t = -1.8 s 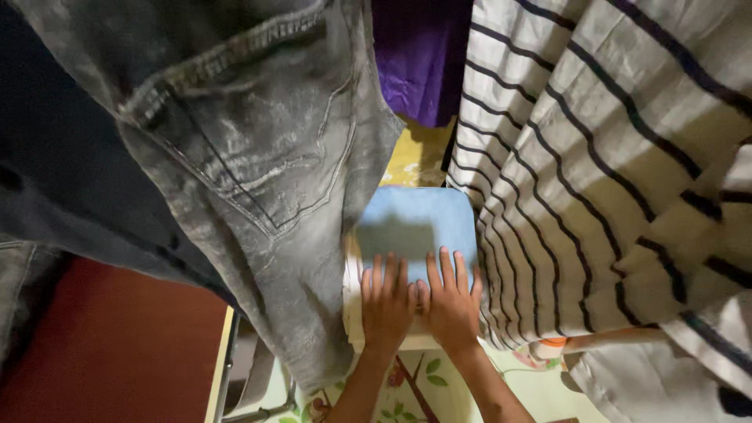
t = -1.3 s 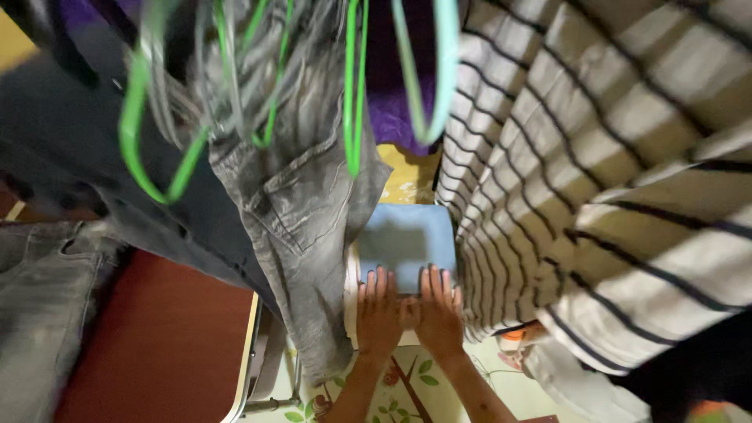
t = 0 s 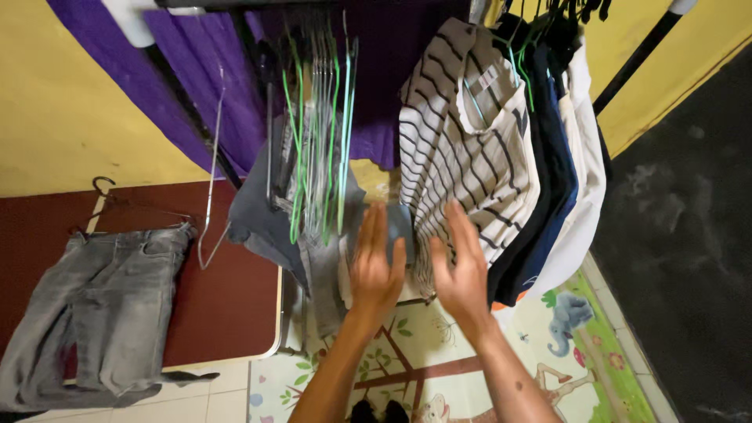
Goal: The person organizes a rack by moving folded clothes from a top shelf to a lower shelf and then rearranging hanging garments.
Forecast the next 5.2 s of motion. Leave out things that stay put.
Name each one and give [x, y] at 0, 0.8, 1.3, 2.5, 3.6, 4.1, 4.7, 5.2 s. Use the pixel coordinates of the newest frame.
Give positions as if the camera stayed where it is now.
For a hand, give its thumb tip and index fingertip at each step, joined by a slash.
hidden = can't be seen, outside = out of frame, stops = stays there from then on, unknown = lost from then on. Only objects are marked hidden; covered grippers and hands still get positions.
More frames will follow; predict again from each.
white shirt with black stripes: [464, 165] [469, 162] [472, 160] [475, 188] stops
black T-shirt with white logo: [535, 194] [535, 194] [535, 194] [525, 197] [508, 198] [506, 203] [518, 221] [506, 221]
left hand: [400, 235]/[379, 201] [474, 189]/[445, 138] [493, 176]/[461, 129] [553, 139]/[552, 99] [541, 263]/[539, 253] [534, 306]/[533, 297] [528, 298]/[523, 273] [549, 286]/[539, 267]
right hand: [434, 234]/[449, 203] [537, 165]/[559, 135] [534, 146]/[543, 130] [565, 187]/[601, 153] [557, 268]/[562, 256] [545, 278]/[550, 277] [585, 295]/[585, 295] [530, 334]/[535, 334]

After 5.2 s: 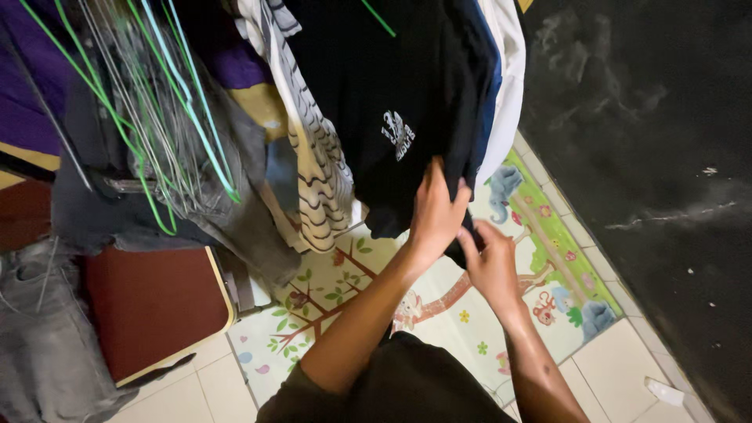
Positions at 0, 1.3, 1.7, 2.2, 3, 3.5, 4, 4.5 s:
black T-shirt with white logo: [405, 123] [381, 53] [363, 37] [315, 32] [233, 68] [291, 96] stops
black buttoned polo shirt: hidden outside outside outside outside [354, 45] [382, 37] [387, 64]
left hand: [464, 179]/[452, 162] [456, 81]/[412, 24] [426, 73]/[388, 32] [386, 108]/[343, 64] [318, 182]/[276, 149] [395, 191]/[379, 172] [431, 119]/[398, 90] [413, 209]/[412, 204]
right hand: [459, 230]/[465, 228] [443, 221]/[451, 218] [431, 49]/[442, 8] [344, 36]/outside [273, 104]/[271, 34] [416, 70]/[440, 20] [406, 79]/[412, 60] [409, 146]/[413, 132]

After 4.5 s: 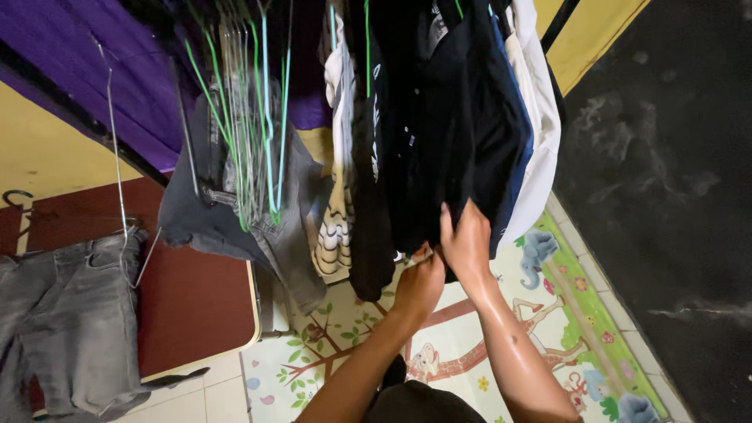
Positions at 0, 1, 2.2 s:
black buttoned polo shirt: [444, 141] [458, 165] [481, 127]
left hand: [437, 262]/[437, 256] [454, 255]/[451, 249] [478, 133]/[461, 106]
right hand: [446, 205]/[451, 195] [471, 237]/[490, 217] [462, 257]/[465, 250]

